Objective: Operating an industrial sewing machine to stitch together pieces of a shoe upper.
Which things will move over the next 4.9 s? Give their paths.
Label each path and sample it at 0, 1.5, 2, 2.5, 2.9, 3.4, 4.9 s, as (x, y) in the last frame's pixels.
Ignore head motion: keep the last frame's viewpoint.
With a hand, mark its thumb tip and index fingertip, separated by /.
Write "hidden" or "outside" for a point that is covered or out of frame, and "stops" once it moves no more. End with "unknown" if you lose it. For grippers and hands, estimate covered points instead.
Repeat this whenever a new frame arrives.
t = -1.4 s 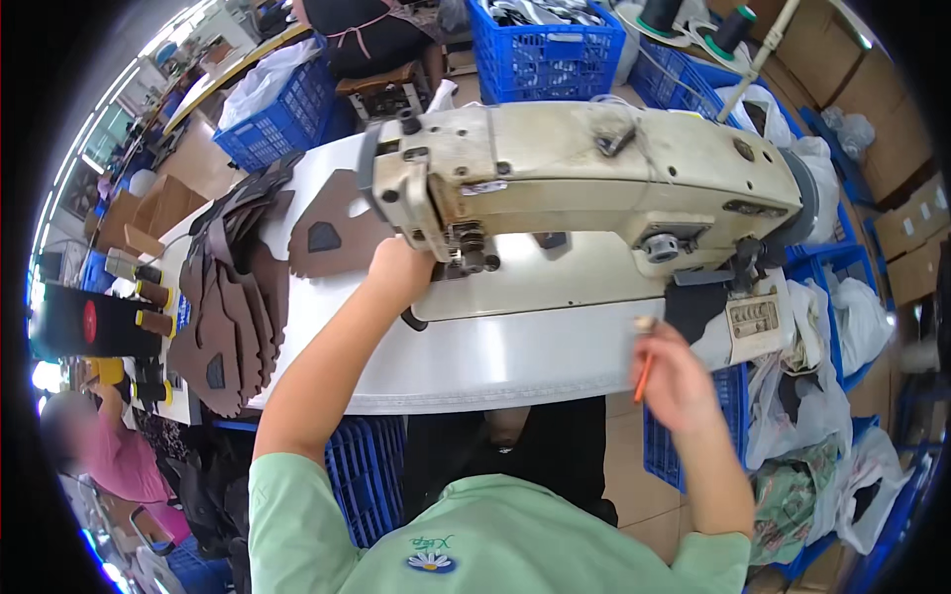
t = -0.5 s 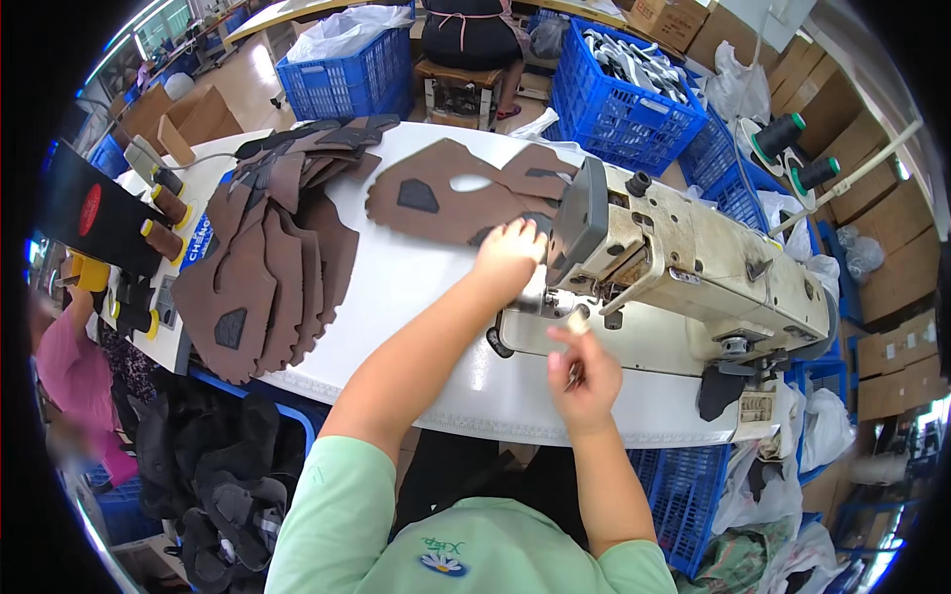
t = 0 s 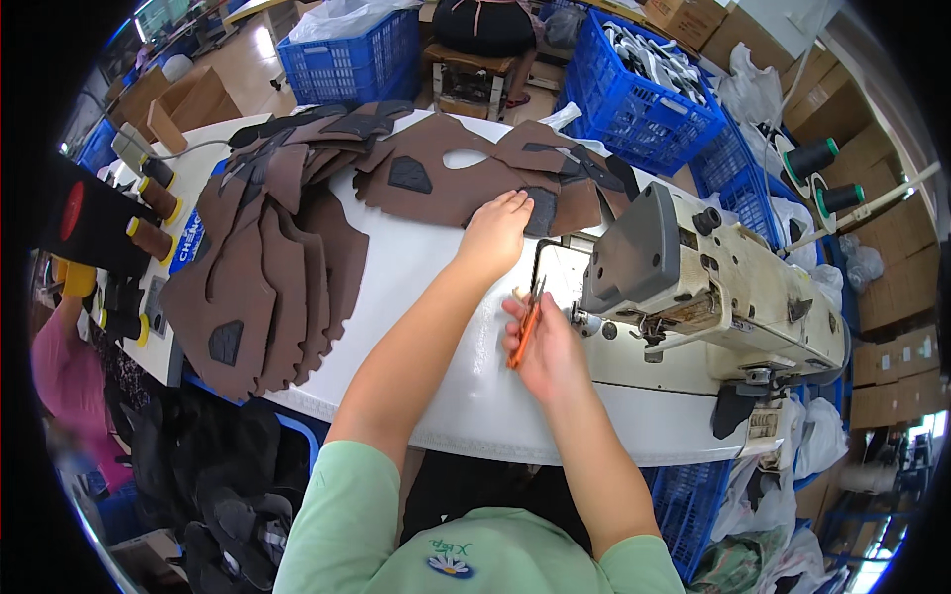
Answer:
orange thread snips: (526, 327) (757, 430) stops
brown shoe upper with dark patches: (487, 175) (443, 172) hidden hidden hidden (524, 3) (572, 470)
black fabric piece: hidden hidden hidden hidden hidden (845, 423) (652, 463)
left hand: (514, 227)/(530, 202) (505, 216)/(507, 188) (441, 200)/(444, 182) (445, 196)/(446, 180) (482, 180)/(480, 168) (438, 69)/(431, 55) (595, 402)/(588, 344)
right hand: (546, 294)/(518, 301) (756, 435)/(760, 425) (793, 374)/(799, 378) (783, 355)/(793, 367) (793, 353)/(804, 375) (840, 414)/(852, 421) (645, 456)/(636, 450)

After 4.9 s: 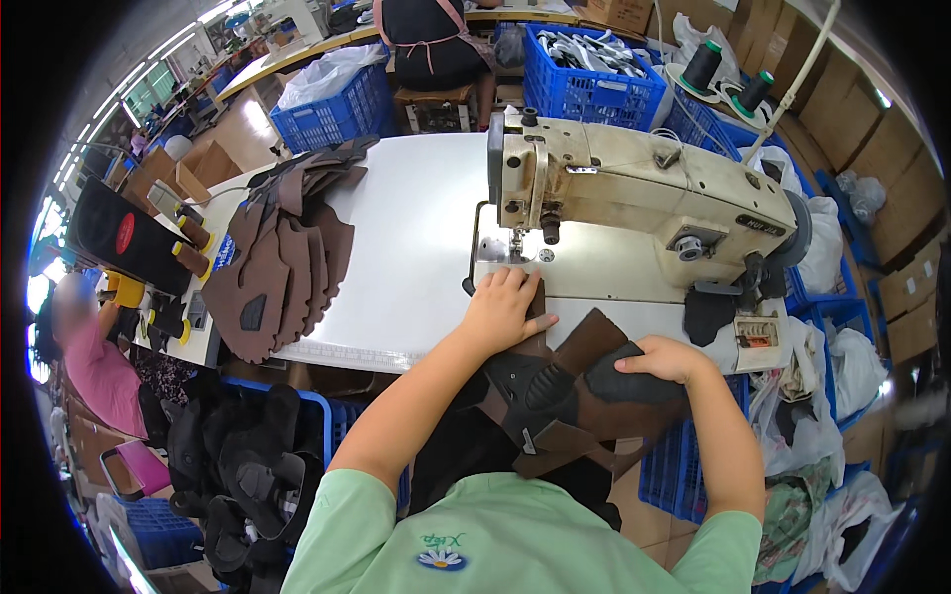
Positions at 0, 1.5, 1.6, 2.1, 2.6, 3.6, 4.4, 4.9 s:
brown shoe upper with dark patches: (547, 394) (518, 384) (518, 382) (516, 381) (516, 372) (511, 359) stops
black fabric piece: (630, 379) (540, 290) (538, 285) (538, 284) (535, 273) (534, 266) (529, 273) (537, 273)
left hand: (552, 323)/(535, 274) (507, 309)/(514, 276) unknown
right hand: (616, 369)/(613, 370) (533, 325)/(539, 295) (538, 322)/(539, 293) (533, 329)/(539, 293) (529, 318)/(535, 283) (528, 307)/(531, 275) (525, 304)/(528, 277) (527, 310)/(529, 304)

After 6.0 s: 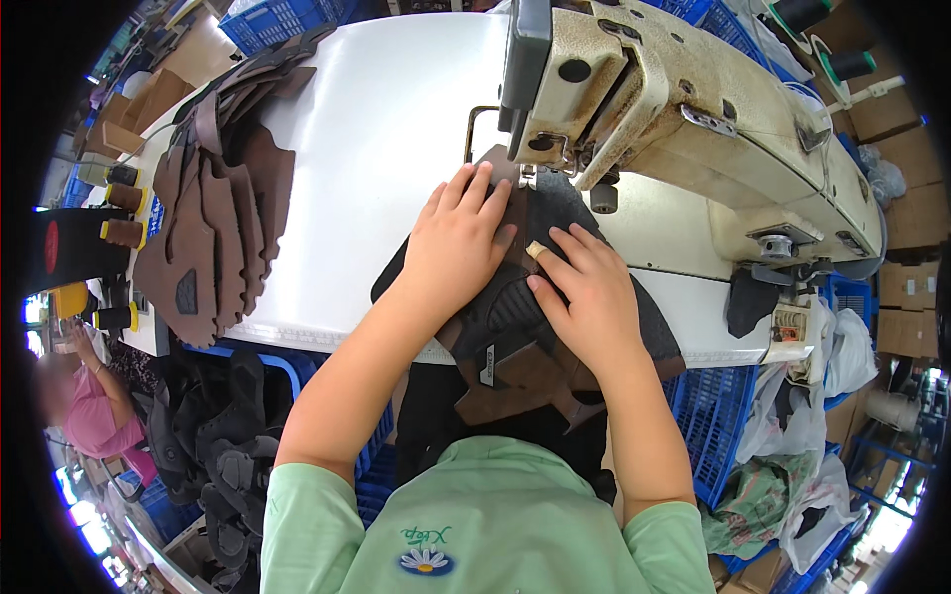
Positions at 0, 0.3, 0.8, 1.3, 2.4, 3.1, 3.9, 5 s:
brown shoe upper with dark patches: (517, 319) (516, 318) (515, 318) (516, 305) (518, 294) (524, 281) (518, 271) (524, 270)
black fabric piece: (562, 215) (562, 215) (564, 214) (565, 204) (562, 198) (560, 188) (564, 184) (568, 184)
left hand: (505, 231)/(501, 183) (503, 242)/(498, 188) (505, 237)/(502, 185) (507, 211)/(505, 167) (508, 192)/(502, 166) (511, 173)/(506, 146) (511, 166)/(509, 130) (512, 165)/(511, 129)
right hand: (538, 279)/(545, 250) (531, 288)/(538, 256) (538, 299)/(534, 262) (540, 280)/(537, 241) (542, 266)/(535, 230) (542, 244)/(537, 214) (540, 235)/(542, 200) (547, 230)/(547, 203)

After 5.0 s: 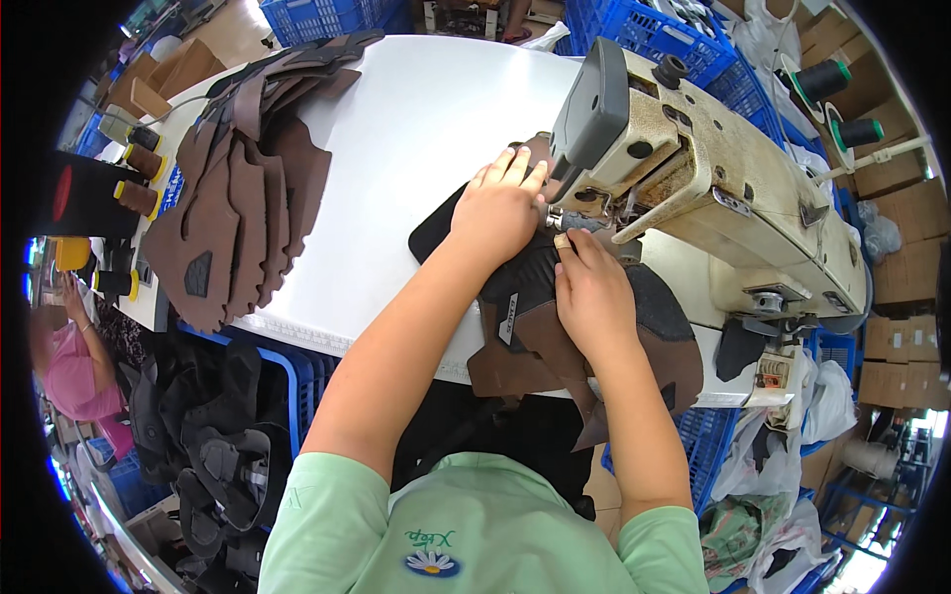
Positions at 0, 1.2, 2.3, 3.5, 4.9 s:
brown shoe upper with dark patches: (535, 301) (551, 292) (467, 264) (453, 247) (455, 231)
black fabric piece: (587, 227) (604, 234) (575, 235) (614, 227) hidden
left hand: (535, 201)/(538, 167) (488, 259)/(469, 220) (543, 312)/(549, 250) (528, 308)/(545, 285) (537, 285)/(550, 259)
right hand: (562, 268)/(565, 242) (595, 254)/(600, 233) (562, 249)/(570, 235) (572, 257)/(569, 245) (579, 237)/(579, 236)

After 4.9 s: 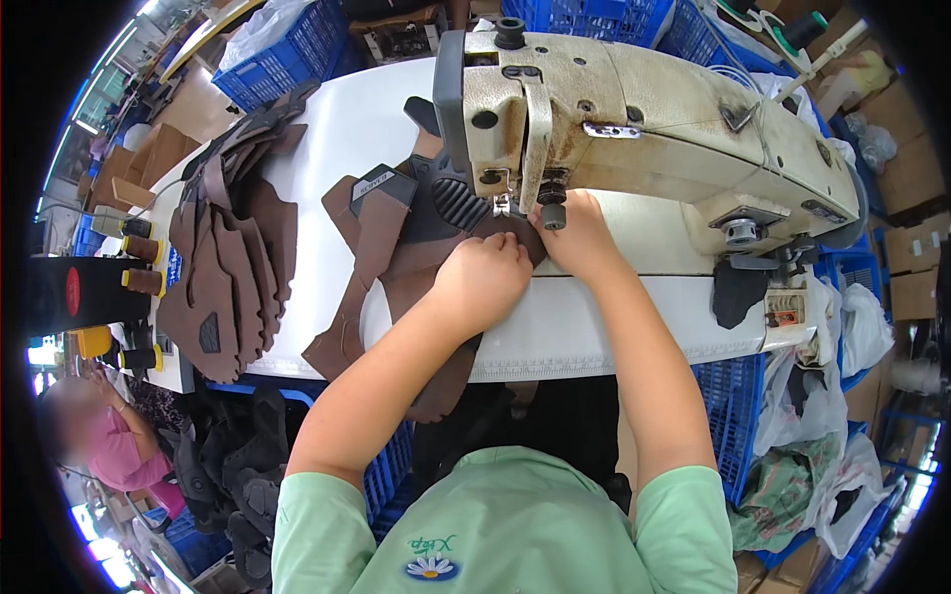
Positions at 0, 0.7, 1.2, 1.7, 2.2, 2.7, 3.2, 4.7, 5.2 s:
brown shoe upper with dark patches: (419, 245) (411, 256) (385, 200) (381, 197) (386, 195) (388, 183) (397, 169) (389, 170) (387, 164)
left hand: (506, 276)/(514, 248) (366, 376)/(377, 327) (308, 249)/(331, 200) (463, 259)/(486, 224) (476, 257)/(494, 229) (466, 252)/(491, 233) (466, 247)/(488, 228) (458, 245)/(483, 226) (456, 234)/(483, 225)
right hand: (540, 220)/(541, 218) (522, 227)/(518, 212) (507, 252)/(521, 220) (528, 255)/(523, 243) (537, 252)/(531, 240) (538, 259)/(531, 249) (541, 255)/(525, 238) (542, 259)/(541, 252) (546, 256)/(537, 246)

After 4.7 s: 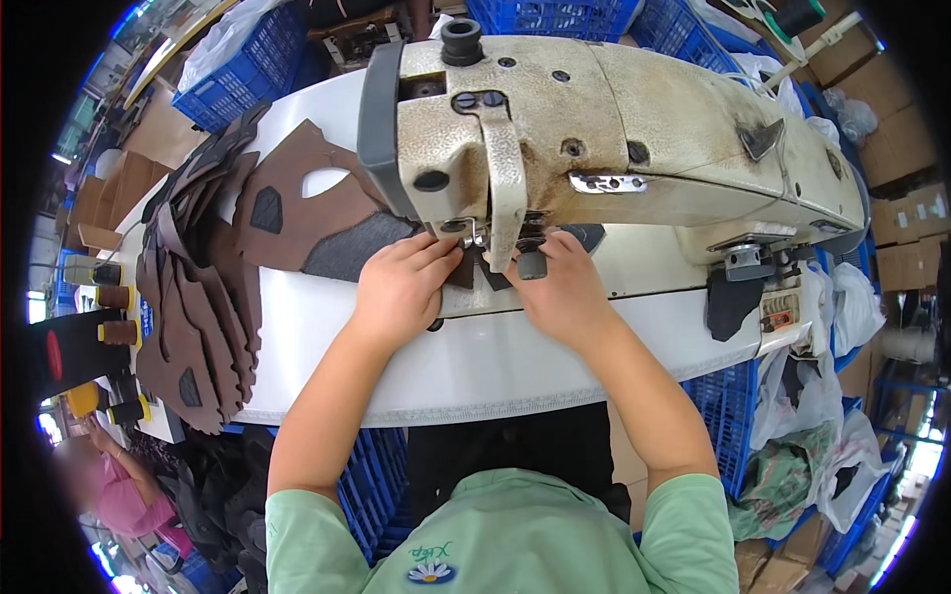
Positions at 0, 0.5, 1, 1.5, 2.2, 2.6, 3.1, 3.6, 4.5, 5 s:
brown shoe upper with dark patches: (345, 200) (343, 193) (341, 182) (337, 183) (335, 188) (334, 180) (347, 169) (364, 168) (357, 173) (351, 170)
black fabric piece: (574, 239) (573, 232) (569, 232) (565, 225) (558, 225) (564, 223) (573, 214) hidden hidden hidden
left hand: (429, 277)/(454, 254) (426, 264)/(454, 252) (424, 247)/(450, 237) (422, 247)/(443, 237) (432, 243)/(447, 235) (437, 235)/(446, 230) (445, 233)/(456, 223) (457, 234)/(467, 229) (453, 235)/(466, 226) (457, 227)/(462, 223)
right hand: (522, 284)/(520, 275) (526, 282)/(515, 271) (525, 286)/(519, 278) (518, 274)/(498, 258) (513, 278)/(517, 272) (509, 264)/(512, 255) (518, 244)/(518, 224) (544, 238)/(521, 226) (538, 239)/(518, 228) (539, 244)/(517, 229)

